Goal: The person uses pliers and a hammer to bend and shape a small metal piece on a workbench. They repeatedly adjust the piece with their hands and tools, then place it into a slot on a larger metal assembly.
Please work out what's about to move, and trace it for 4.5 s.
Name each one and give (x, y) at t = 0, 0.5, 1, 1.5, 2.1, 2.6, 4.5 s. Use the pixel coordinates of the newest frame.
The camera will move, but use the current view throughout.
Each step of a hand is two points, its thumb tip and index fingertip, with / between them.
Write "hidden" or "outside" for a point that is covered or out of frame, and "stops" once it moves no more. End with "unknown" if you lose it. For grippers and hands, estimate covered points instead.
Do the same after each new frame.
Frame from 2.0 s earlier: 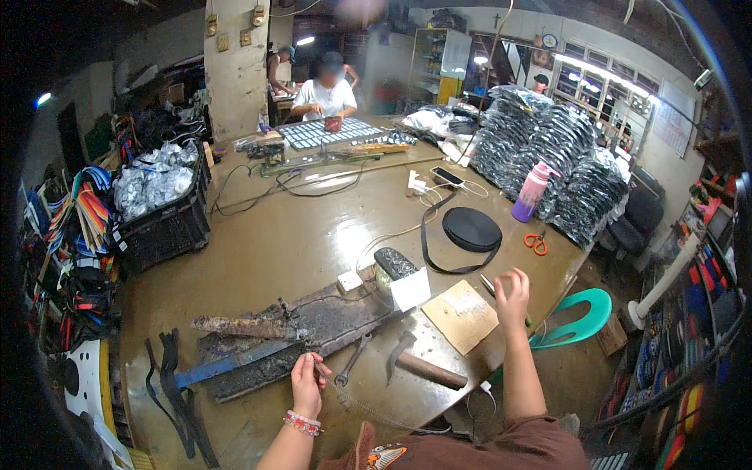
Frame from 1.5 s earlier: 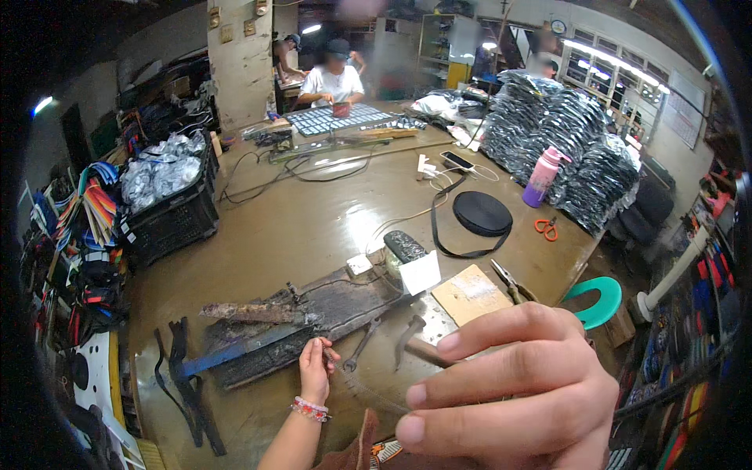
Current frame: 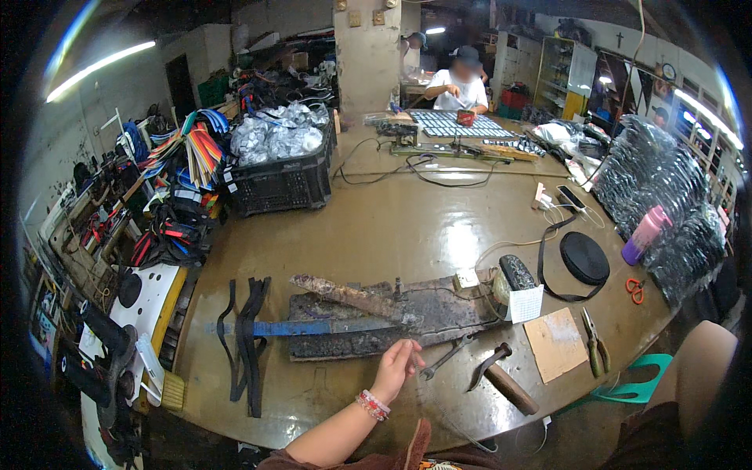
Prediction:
green-handled long-nose pliers: (593, 340) (593, 340) (593, 340) (593, 340) (593, 340) (593, 340) (430, 264)
right hand: outside outside outside/(505, 465) outside/(515, 461) outside/(537, 436) (596, 305)/(609, 307) (441, 271)/(465, 264)

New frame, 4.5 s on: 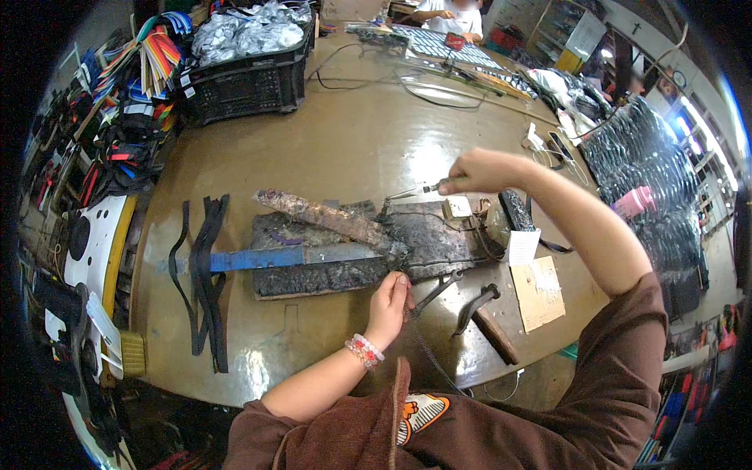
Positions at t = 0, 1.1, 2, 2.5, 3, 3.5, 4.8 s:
green-handled long-nose pliers: (436, 187) (435, 229) (462, 203) (435, 200) hidden hidden (453, 229)
long coiled metal wire: (429, 351) (422, 351) (420, 351) (429, 350) (432, 342) (433, 346) (439, 340)
left hand: (403, 277)/(410, 288) (393, 274)/(403, 285) (394, 274)/(402, 285) (403, 272)/(411, 281) (403, 271)/(412, 279) (400, 270)/(409, 279) (415, 275)/(425, 271)
right hand: (437, 195)/(460, 191) (432, 236)/(445, 255) (453, 210)/(470, 212) (427, 214)/(430, 197) (385, 203)/(388, 192) (383, 202)/(380, 192) (396, 187)/(387, 185)

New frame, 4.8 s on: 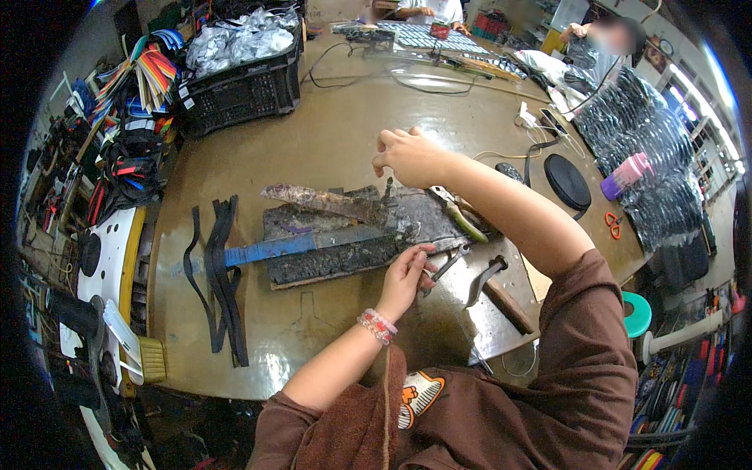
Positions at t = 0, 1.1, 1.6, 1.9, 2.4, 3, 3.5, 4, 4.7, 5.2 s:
steel wrench: (447, 266) (447, 266) (447, 266) (447, 266) (447, 266) (447, 266) (452, 273) (455, 267) (501, 200) (424, 165)
long coiled metal wire: (452, 315) (440, 288) (449, 287) (449, 287) (444, 287) (443, 287) (449, 305) (449, 305) (452, 305) (455, 298)
left hand: (423, 253)/(433, 249) (384, 231)/(373, 235) (375, 184)/(364, 177) (370, 189)/(363, 160) (365, 176)/(332, 135) (376, 182)/(348, 128) (303, 216)/(298, 214) (394, 266)/(391, 273) (418, 253)/(427, 254) (434, 259)/(440, 257)
right hand: (397, 171)/(387, 171) (426, 278)/(439, 273) (428, 292)/(433, 294) (427, 291)/(431, 292) (427, 291)/(432, 291) (428, 292)/(434, 294) (452, 273)/(452, 270) (468, 259)/(464, 252) (491, 192)/(476, 192) (450, 155)/(441, 161)

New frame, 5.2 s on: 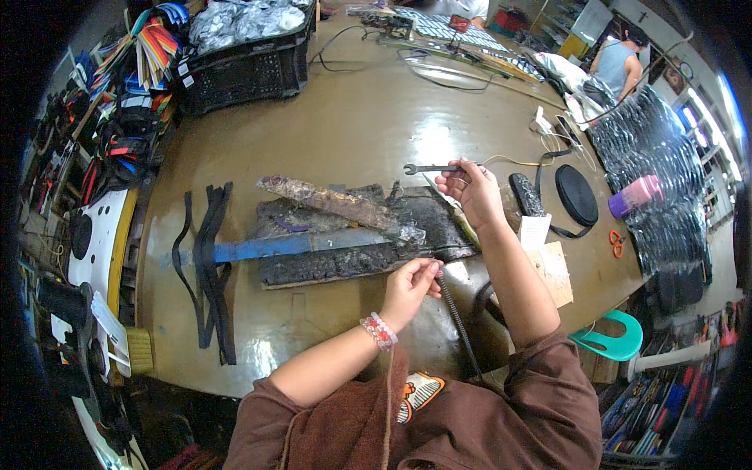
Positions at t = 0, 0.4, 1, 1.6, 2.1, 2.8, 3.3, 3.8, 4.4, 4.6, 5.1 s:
steel wrench: (435, 168) (427, 179) (426, 183) (415, 210) (367, 170) (427, 189) (360, 200) (399, 156) stops
right hand: (463, 158)/(452, 163) (453, 165)/(444, 169) (441, 177)/(443, 182) (414, 247)/(413, 232) (330, 174)/(349, 155) (441, 187)/(447, 190) (353, 218)/(352, 196) (380, 124)/(379, 120) (403, 155)/(390, 128) (405, 157)/(391, 131) (405, 166)/(394, 139)

